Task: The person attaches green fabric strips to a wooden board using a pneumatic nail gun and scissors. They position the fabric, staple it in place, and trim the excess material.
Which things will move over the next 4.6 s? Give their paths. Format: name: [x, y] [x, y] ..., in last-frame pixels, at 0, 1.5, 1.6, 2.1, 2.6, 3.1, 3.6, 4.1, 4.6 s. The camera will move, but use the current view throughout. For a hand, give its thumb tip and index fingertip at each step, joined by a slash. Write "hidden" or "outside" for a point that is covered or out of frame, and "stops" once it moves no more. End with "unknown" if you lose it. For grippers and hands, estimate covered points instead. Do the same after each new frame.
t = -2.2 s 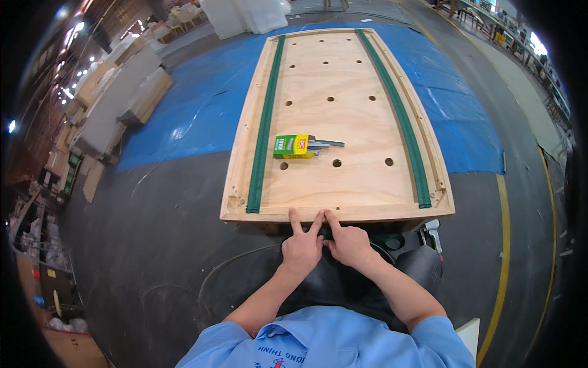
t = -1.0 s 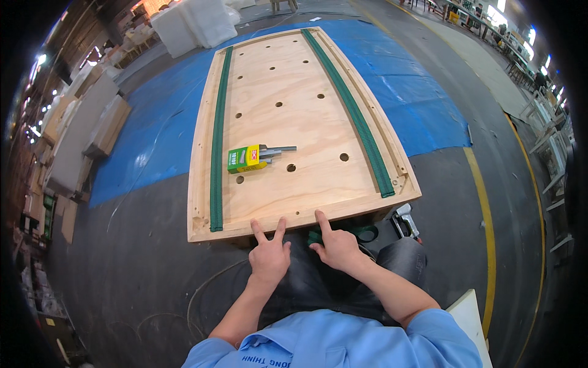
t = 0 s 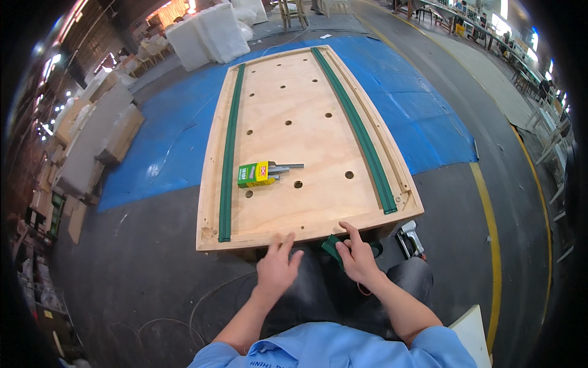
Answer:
loose green webbing strip: [333, 247] [290, 236] [296, 244] [308, 285] [123, 214] [63, 191] [112, 140] [166, 82] [221, 78]
silver pneumatic nail gun: [410, 240] [410, 241] [419, 246] [456, 272] [341, 274] [170, 220] [204, 176] [246, 110] [263, 90]
left hand: [306, 254]/[297, 233] [269, 214]/[271, 213] [273, 230]/[275, 228] [219, 307]/[226, 300] [101, 227]/[109, 222] [64, 182]/[71, 180] [116, 130]/[123, 132] [179, 68]/[184, 71] [227, 59]/[230, 63]
right hand: [339, 245]/[348, 221] [415, 238]/[422, 230] [420, 243]/[429, 235] [451, 260]/[460, 254] [306, 282]/[344, 239] [150, 223]/[176, 198] [196, 169]/[218, 173] [247, 105]/[254, 109] [264, 88]/[269, 93]

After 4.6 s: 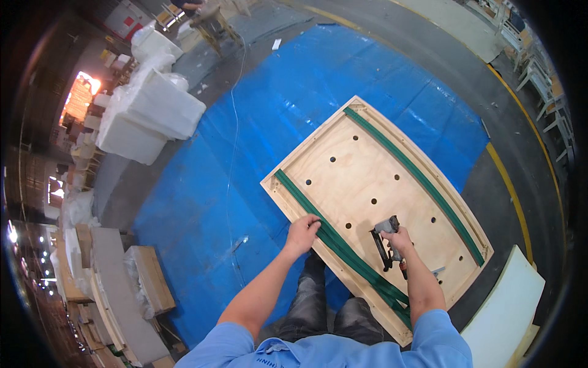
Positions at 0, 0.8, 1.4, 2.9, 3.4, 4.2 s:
loose green webbing strip: [360, 267] [337, 198] [347, 213] [331, 206] [324, 202] [321, 199]
silver pneumatic nail gun: [387, 239] [361, 193] [336, 196] stops
left hand: [319, 223]/[319, 221] [301, 167]/[301, 167] [291, 175]/[294, 174] [288, 170]/[286, 166] [290, 167]/[294, 170] [294, 168]/[292, 168]
right hand: [380, 232]/[384, 231] [370, 205]/[376, 208] [347, 225]/[353, 220] [305, 171]/[307, 174] [302, 170]/[302, 171] [299, 165]/[299, 164]

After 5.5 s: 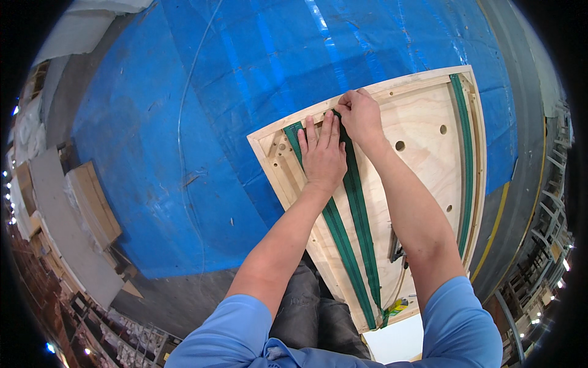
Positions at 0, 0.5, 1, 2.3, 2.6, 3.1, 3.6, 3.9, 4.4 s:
left hand: [342, 142]/[335, 115] [343, 142]/[335, 114] [338, 142]/[335, 112] [340, 144]/[333, 114] [346, 154]/[336, 122] [353, 145]/[341, 125] [352, 149]/[343, 140] stops
right hand: [339, 105]/[342, 104] [338, 103]/[342, 103] [337, 104]/[342, 102] [338, 104]/[341, 102] [339, 107]/[342, 104] [339, 104]/[344, 103] [376, 128]/[371, 96] [382, 127]/[369, 94] [386, 127]/[370, 96]

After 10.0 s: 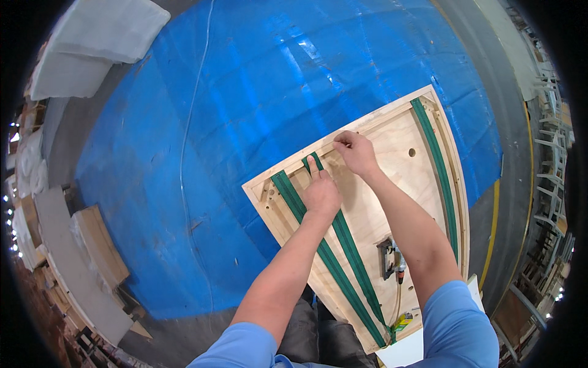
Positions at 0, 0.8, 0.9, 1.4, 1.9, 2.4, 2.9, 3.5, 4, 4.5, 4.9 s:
left hand: [333, 181]/[323, 178] [336, 182]/[326, 177] [337, 181]/[327, 177] [339, 181]/[328, 175] [323, 184]/[313, 163] [323, 183]/[307, 156] stops
right hand: [335, 142]/[337, 139] [318, 150]/[324, 146] stops

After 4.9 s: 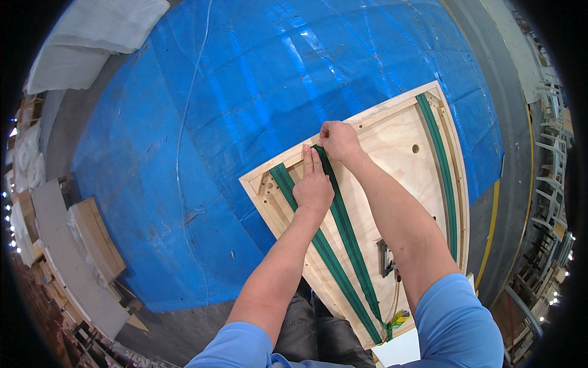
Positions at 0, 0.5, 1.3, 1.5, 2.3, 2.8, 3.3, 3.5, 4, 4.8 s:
loose green webbing strip: [347, 234] [347, 234] [349, 235] [345, 233] [373, 214] [372, 212] [369, 212] [374, 210] [372, 208] [373, 222]
left hand: [326, 177]/[310, 149] [326, 175]/[310, 149] [312, 150]/[306, 146] [310, 150]/[306, 146] [355, 124]/[349, 124] [354, 128]/[338, 115] [352, 125]/[344, 119] [357, 126]/[349, 119] [354, 126]/[343, 115] [357, 124]/[340, 116]
right hand: [320, 140]/[324, 138] [320, 139]/[324, 137] [322, 151]/[327, 145] [317, 154]/[324, 148] [360, 127]/[361, 129] [361, 126]/[363, 129] [379, 149]/[380, 147] [365, 120]/[367, 119] [362, 122]/[364, 122] [389, 137]/[389, 135]

